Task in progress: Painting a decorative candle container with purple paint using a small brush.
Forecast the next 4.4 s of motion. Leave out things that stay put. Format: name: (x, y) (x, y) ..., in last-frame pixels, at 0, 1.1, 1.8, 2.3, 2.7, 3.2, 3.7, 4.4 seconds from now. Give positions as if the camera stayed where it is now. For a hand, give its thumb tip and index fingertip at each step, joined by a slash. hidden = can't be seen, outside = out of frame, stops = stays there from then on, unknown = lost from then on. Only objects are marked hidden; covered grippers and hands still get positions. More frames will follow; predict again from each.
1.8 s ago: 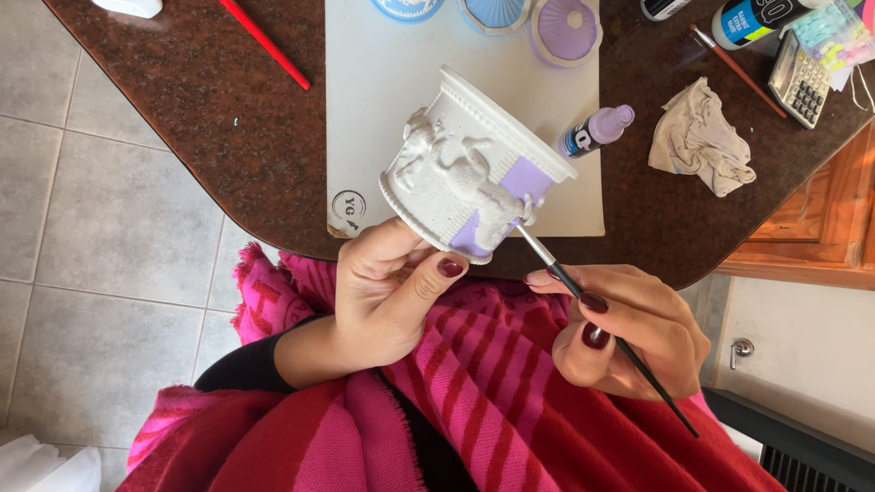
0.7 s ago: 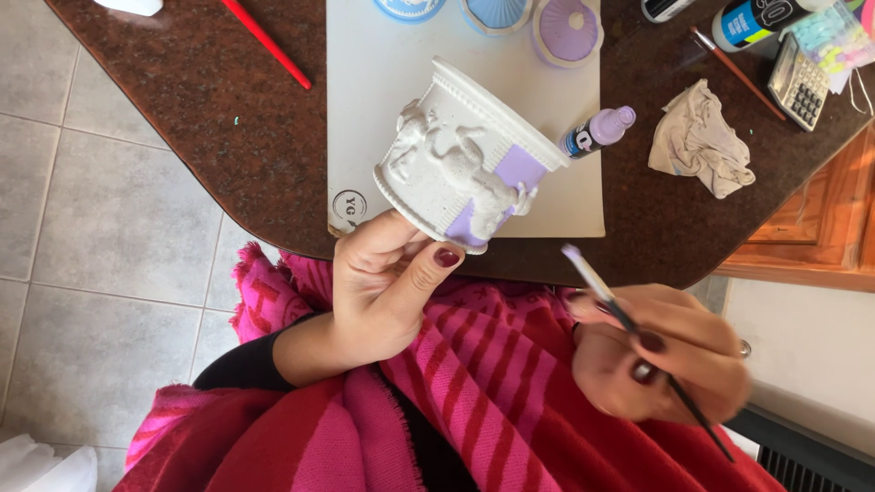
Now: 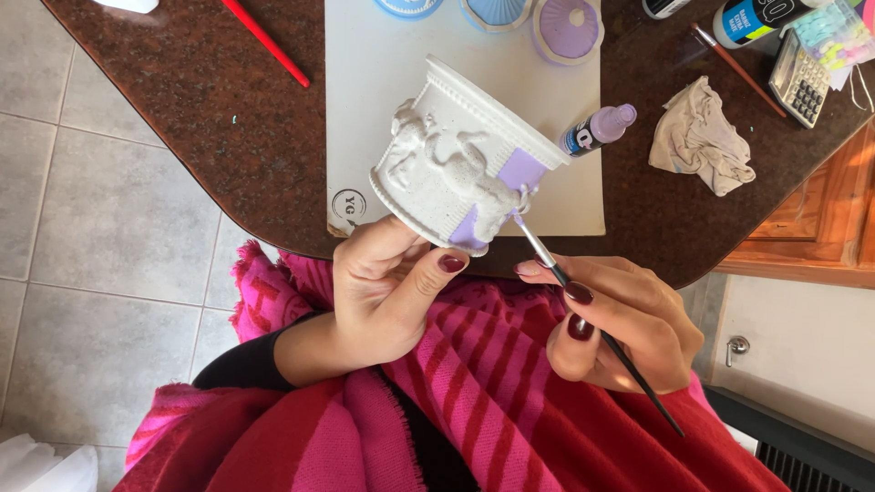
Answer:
black-handled paintbrush: (599, 324) (593, 335) (577, 326) (585, 326) (586, 334) (587, 336) (580, 335) (579, 330)
left hand: (452, 256)/(467, 219) (452, 255)/(467, 216) (438, 239)/(458, 202) (435, 235)/(455, 199) (436, 234)/(458, 201) (436, 234)/(460, 197) (440, 233)/(462, 197) (433, 220)/(458, 182)
right hand: (573, 297)/(580, 281) (561, 295)/(567, 286) (552, 300)/(555, 285) (560, 291)/(561, 278) (553, 306)/(556, 284) (555, 305)/(556, 288) (551, 306)/(552, 286) (550, 292)/(552, 276)

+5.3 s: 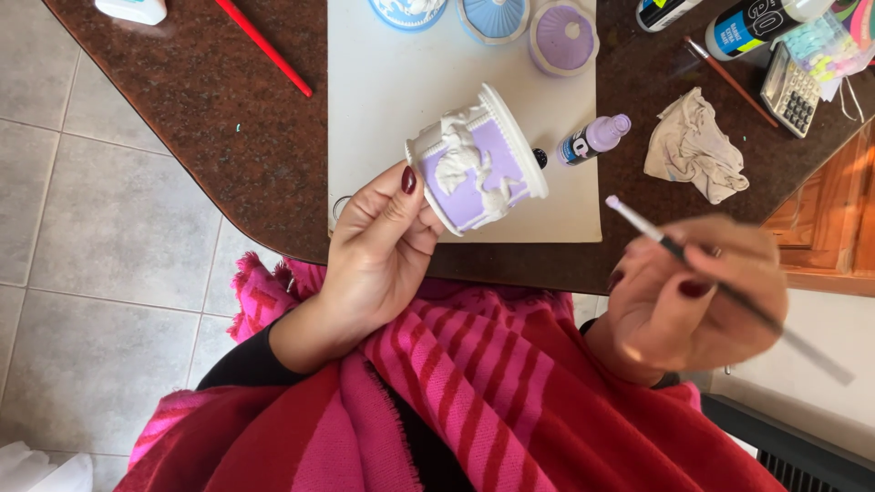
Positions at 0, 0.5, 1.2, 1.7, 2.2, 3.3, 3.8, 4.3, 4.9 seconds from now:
black-handled paintbrush: (729, 290) (680, 218) (668, 189) (670, 199) stops
left hand: (406, 177)/(450, 153) (416, 190)/(454, 168) (423, 192)/(460, 184) (423, 192)/(459, 178) (424, 193)/(457, 196) (427, 189)/(462, 182) (430, 195)/(461, 175) stops
right hand: (692, 261)/(697, 244) (602, 207)/(611, 209) (555, 198)/(566, 197) (560, 196)/(571, 202) (562, 193)/(575, 204) (575, 190)/(588, 192) (575, 192)/(588, 193) (564, 191)/(579, 195) (565, 187)/(582, 193)

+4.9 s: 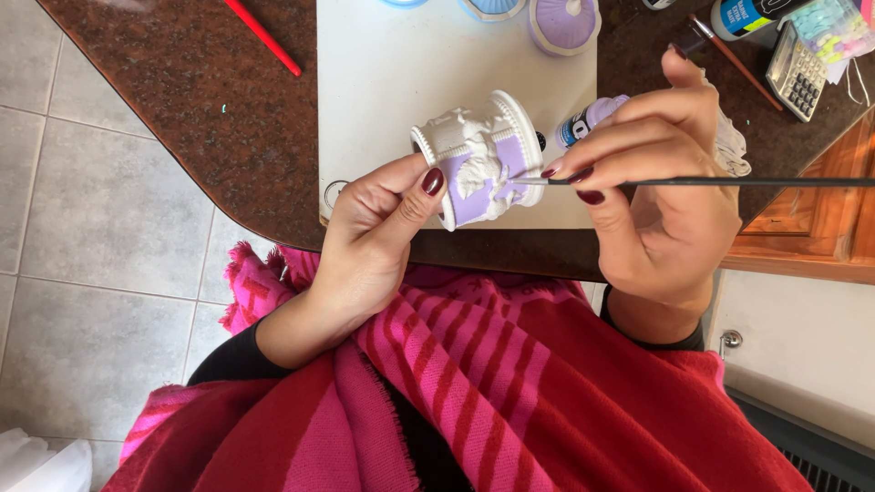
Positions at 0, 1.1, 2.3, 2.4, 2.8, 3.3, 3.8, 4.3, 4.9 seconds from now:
white and purple embossed candle container: (476, 161) (475, 161) (481, 143) (482, 143) (483, 144) (484, 143) (483, 145) (484, 150) (481, 153)
black-handled paintbrush: (690, 182) (703, 198) (628, 289) (623, 282) (627, 297) (628, 299) (617, 298) (630, 301) (607, 296)
left hand: (432, 185)/(464, 163) (436, 183)/(467, 158) (454, 217)/(473, 178) (454, 217)/(473, 178) (457, 218)/(475, 182) (458, 218)/(477, 185) (455, 221)/(471, 181) (451, 221)/(469, 177) (440, 206)/(466, 171)
right hand: (574, 172)/(592, 178) (604, 175)/(612, 183) (602, 261)/(603, 232) (597, 254)/(596, 225) (590, 253)/(589, 224) (595, 267)/(599, 242) (588, 259)/(584, 237) (602, 261)/(597, 239) (575, 262)/(577, 238)

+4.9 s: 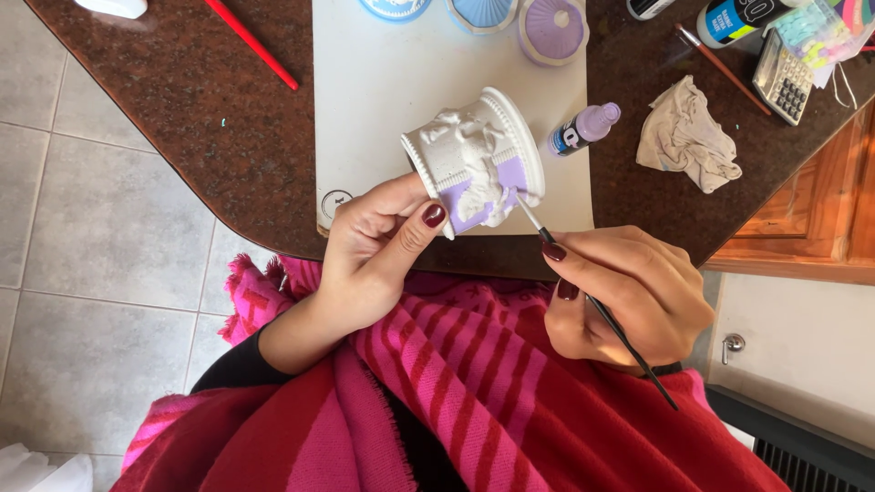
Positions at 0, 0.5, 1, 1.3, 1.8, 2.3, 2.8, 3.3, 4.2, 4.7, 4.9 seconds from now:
white and purple embossed candle container: (472, 163) (468, 160) (470, 160) (469, 157) (467, 136) (458, 134) (461, 144) (470, 153) (452, 176) (447, 188) (446, 187)
black-handled paintbrush: (595, 301) (596, 309) (608, 310) (605, 301) (605, 203) (591, 213) (757, 87) (755, 94) (568, 213) (554, 222) (550, 228)
left hand: (433, 214)/(458, 180) (429, 212)/(455, 175) (431, 211)/(456, 174) (430, 209)/(454, 169) (437, 213)/(449, 166) (408, 174)/(437, 139) (431, 185)/(452, 148) (430, 185)/(456, 151) (457, 252)/(452, 143) (434, 237)/(435, 155) (436, 240)/(433, 151)
right hand: (564, 268)/(565, 245) (566, 269)/(559, 249) (573, 269)/(568, 245) (577, 266)/(576, 240) (589, 198)/(596, 120) (540, 190)/(553, 121) (691, 89)/(673, 112) (685, 93)/(668, 113) (539, 201)/(547, 193) (530, 205)/(541, 204) (528, 207)/(538, 206)

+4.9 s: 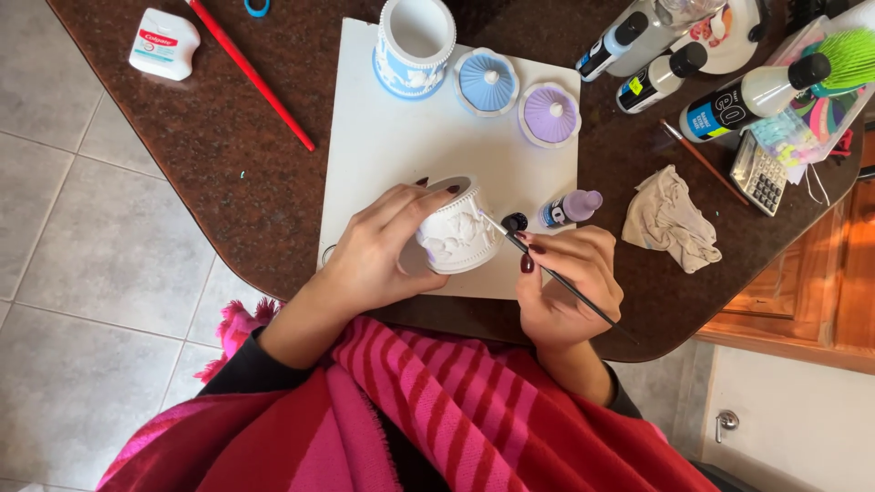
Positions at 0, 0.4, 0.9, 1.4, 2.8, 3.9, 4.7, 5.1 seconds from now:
white and purple embossed candle container: (455, 227) (448, 220) (453, 212) stops
black-handled paintbrush: (547, 268) (558, 272) (528, 284) (512, 274) (510, 270) (508, 273) (513, 277) (514, 278)
left hand: (441, 274)/(448, 194) (447, 260)/(433, 199) (458, 247)/(452, 179) stops
right hand: (528, 248)/(537, 247) (529, 247)/(541, 249) (503, 252)/(515, 260) (488, 243)/(498, 253) (486, 242)/(497, 249) (481, 244)/(491, 248) (489, 246)/(499, 254) (490, 247)/(500, 253)

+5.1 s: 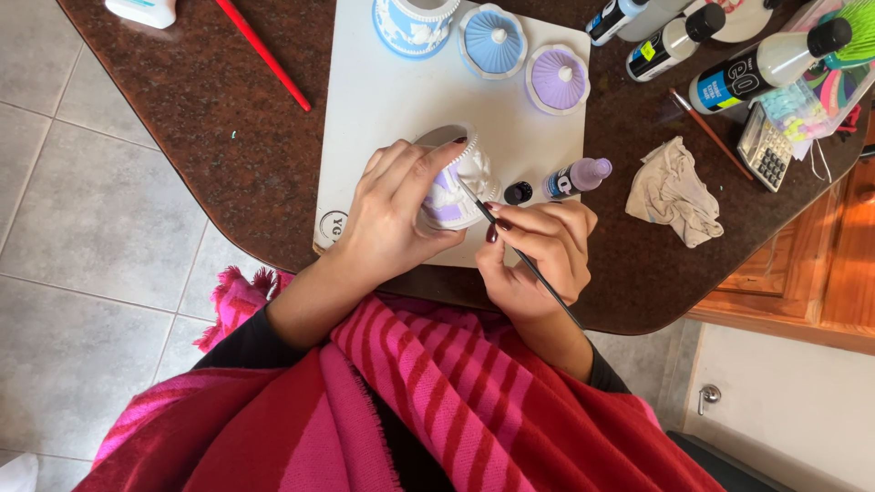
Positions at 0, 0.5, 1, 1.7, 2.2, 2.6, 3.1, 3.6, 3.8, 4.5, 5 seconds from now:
black-handled paintbrush: (520, 254) (704, 187) (726, 133) (608, 192) (581, 191) stops
right hand: (495, 221)/(506, 227) (720, 179)/(729, 174) (682, 130)/(673, 147) (589, 194)/(585, 188) (558, 189)/(544, 179) (557, 187)/(541, 179) stops

